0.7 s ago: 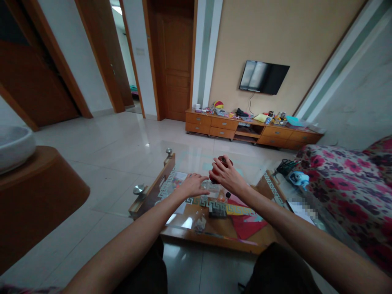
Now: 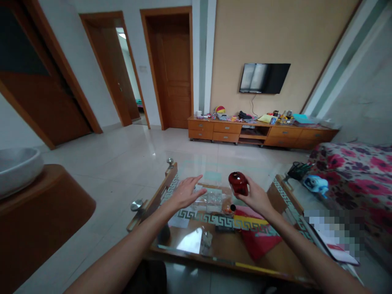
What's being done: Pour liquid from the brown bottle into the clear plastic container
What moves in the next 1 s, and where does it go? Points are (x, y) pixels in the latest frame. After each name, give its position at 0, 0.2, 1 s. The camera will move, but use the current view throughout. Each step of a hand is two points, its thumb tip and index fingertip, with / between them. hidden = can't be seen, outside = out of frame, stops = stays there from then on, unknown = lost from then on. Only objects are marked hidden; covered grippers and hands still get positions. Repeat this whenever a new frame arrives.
brown bottle: (239, 185) (242, 184) (220, 185)
left hand: (204, 192)/(203, 177) (202, 188)/(203, 177) (224, 198)/(220, 179)
right hand: (237, 194)/(240, 176) (240, 190)/(247, 175) (221, 197)/(224, 176)

